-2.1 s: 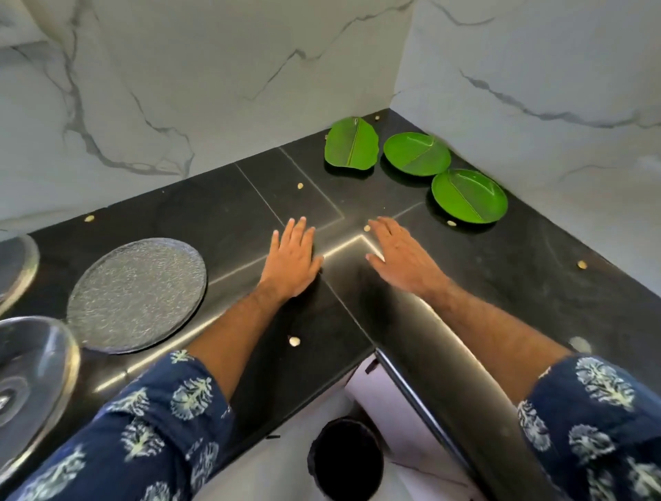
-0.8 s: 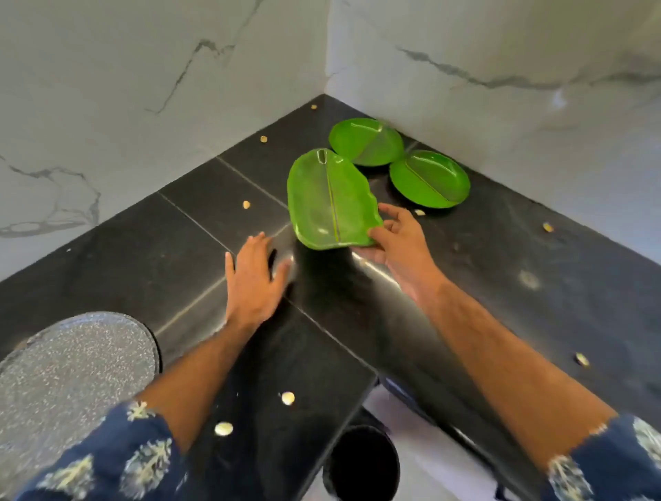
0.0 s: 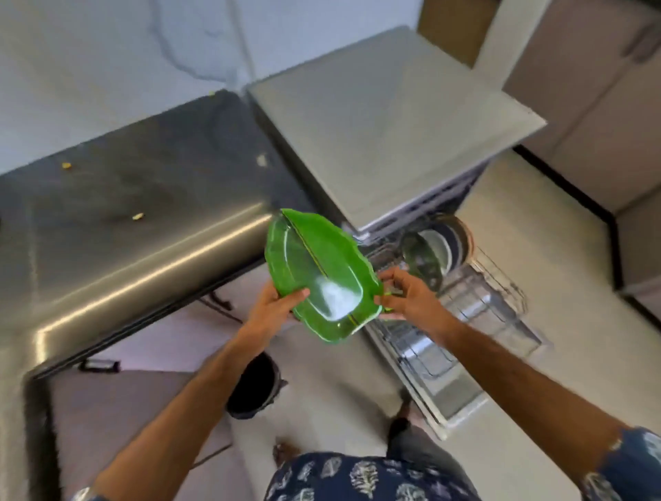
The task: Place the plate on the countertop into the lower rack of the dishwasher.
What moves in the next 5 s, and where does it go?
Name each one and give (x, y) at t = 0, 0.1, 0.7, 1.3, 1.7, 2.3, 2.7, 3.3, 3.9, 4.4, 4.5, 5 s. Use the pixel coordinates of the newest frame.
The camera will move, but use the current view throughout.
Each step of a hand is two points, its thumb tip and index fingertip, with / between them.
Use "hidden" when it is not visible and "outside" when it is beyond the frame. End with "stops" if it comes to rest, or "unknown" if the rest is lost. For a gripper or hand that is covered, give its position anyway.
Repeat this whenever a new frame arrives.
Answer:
green leaf-shaped plate: (321, 275) (385, 280) (444, 301) (402, 270) (386, 272) (383, 277) (385, 279) (379, 284) stops
left hand: (308, 298)/(308, 284) (363, 293)/(369, 288) (426, 298)/(428, 302) (372, 290)/(368, 271) (373, 286)/(363, 267) (384, 286)/(367, 270) (385, 284)/(369, 267) (392, 302)/(381, 284) (335, 342)/(311, 305) (32, 500)/outside outside outside
right hand: (377, 306)/(377, 288) (423, 321)/(422, 308) (436, 318)/(431, 308) (404, 284)/(401, 281) (396, 286)/(388, 279) (389, 290)/(387, 282) (389, 301)/(391, 287) (406, 307)/(406, 290) (358, 336)/(347, 296) (93, 404)/(53, 358) (51, 403)/(10, 361) outside

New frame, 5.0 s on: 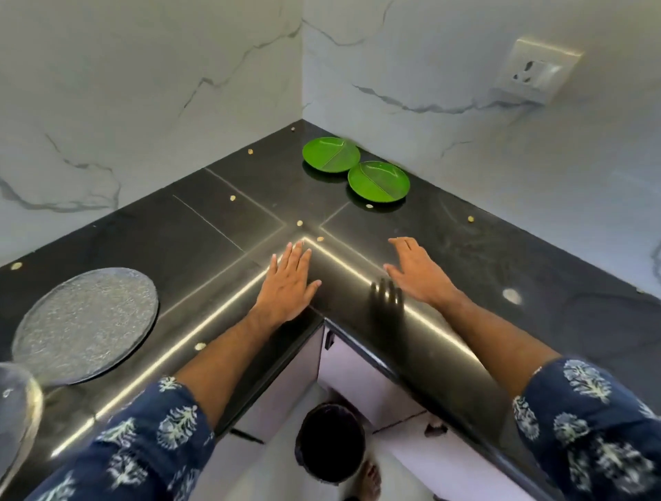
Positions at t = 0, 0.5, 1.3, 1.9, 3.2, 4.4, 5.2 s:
round green plate: (378, 182) (379, 181) (452, 305) outside outside outside outside
left hand: (317, 279)/(306, 249) (319, 258)/(304, 235) (321, 270)/(321, 253) outside outside outside outside
right hand: (386, 266)/(392, 241) (394, 197)/(408, 194) (472, 350)/(462, 328) outside outside outside outside

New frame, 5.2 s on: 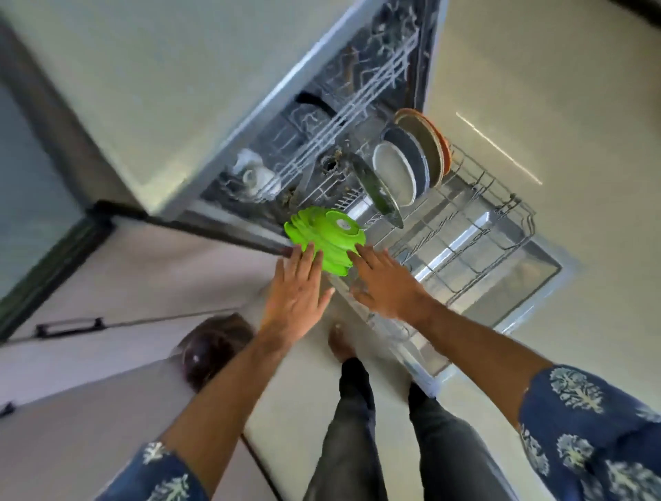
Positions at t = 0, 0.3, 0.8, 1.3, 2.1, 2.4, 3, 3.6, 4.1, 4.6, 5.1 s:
round green plate: outside outside outside outside outside outside outside (262, 334) (334, 234) (335, 215) (336, 220)
left hand: (329, 289)/(314, 254) (220, 381)/(184, 335) outside outside outside outside outside (213, 338)/(221, 313) (329, 212)/(332, 221) (321, 212)/(325, 204) (317, 215)/(317, 205)
right hand: (350, 289)/(351, 248) (242, 374)/(227, 308) outside outside outside outside outside (303, 354)/(303, 335) (340, 263)/(344, 247) (340, 236)/(344, 212) (337, 240)/(343, 218)

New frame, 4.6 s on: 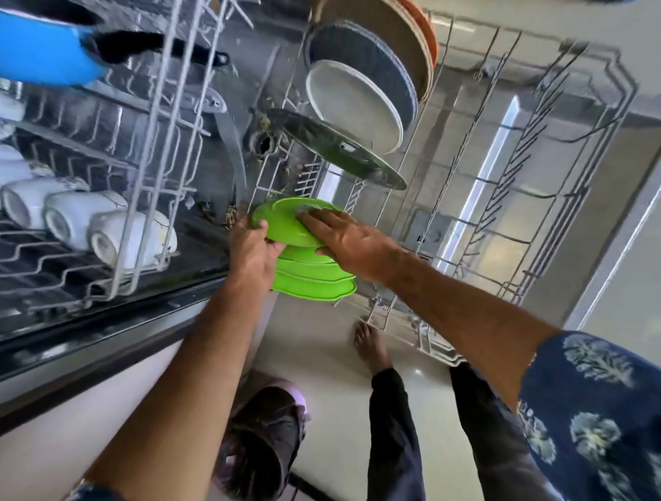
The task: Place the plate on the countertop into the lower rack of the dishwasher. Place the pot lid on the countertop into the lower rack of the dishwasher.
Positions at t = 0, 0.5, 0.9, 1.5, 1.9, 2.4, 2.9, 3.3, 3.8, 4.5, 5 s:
round green plate: (294, 221) (299, 225) (297, 223) (305, 218) (308, 219) (321, 221) stops
left hand: (270, 228)/(270, 213) (268, 235)/(262, 217) (263, 231)/(255, 217) (272, 214)/(265, 209) (296, 232)/(269, 209) (312, 342)/(273, 289) unknown
right hand: (318, 250)/(305, 211) (316, 258)/(308, 220) (313, 259)/(306, 224) (314, 244)/(307, 209) (317, 243)/(314, 209) (342, 323)/(316, 253) unknown

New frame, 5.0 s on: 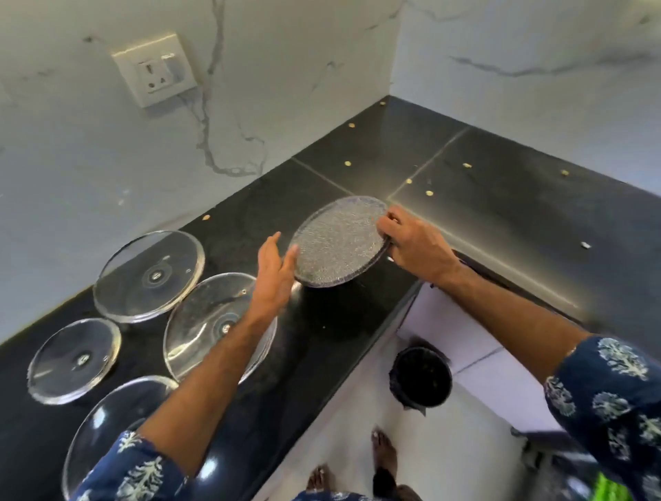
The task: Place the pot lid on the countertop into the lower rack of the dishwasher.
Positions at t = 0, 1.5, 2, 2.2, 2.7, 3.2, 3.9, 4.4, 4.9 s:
gray speckled plate: (340, 241) outside outside outside outside outside stops
left hand: (297, 248)/(279, 236) outside outside outside outside outside outside outside outside
right hand: (397, 238)/(387, 234) outside outside outside outside outside outside outside outside

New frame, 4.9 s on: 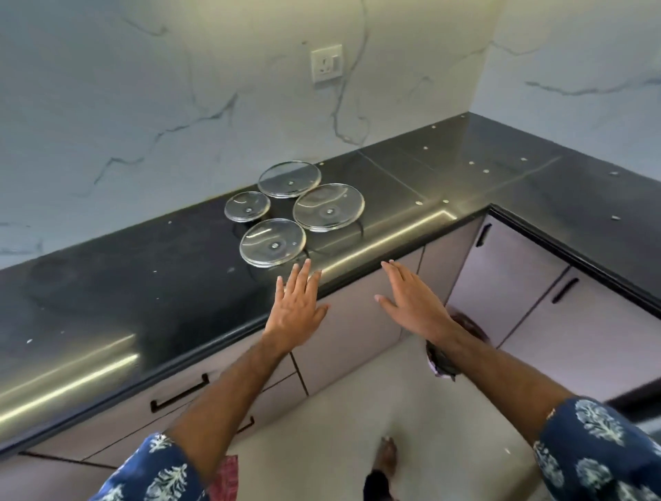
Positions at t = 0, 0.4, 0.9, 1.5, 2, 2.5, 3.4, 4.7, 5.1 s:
large glass pot lid: (328, 207) (328, 207) (328, 204) (415, 222) (570, 468) outside outside outside outside
left hand: (326, 301)/(316, 269) (316, 236)/(306, 217) (304, 214)/(299, 197) (394, 216)/(399, 213) (580, 416)/(586, 425) outside outside outside outside
right hand: (378, 297)/(387, 264) (358, 217)/(371, 212) (347, 215)/(351, 212) (434, 266)/(444, 247) outside/(600, 498) outside outside outside outside

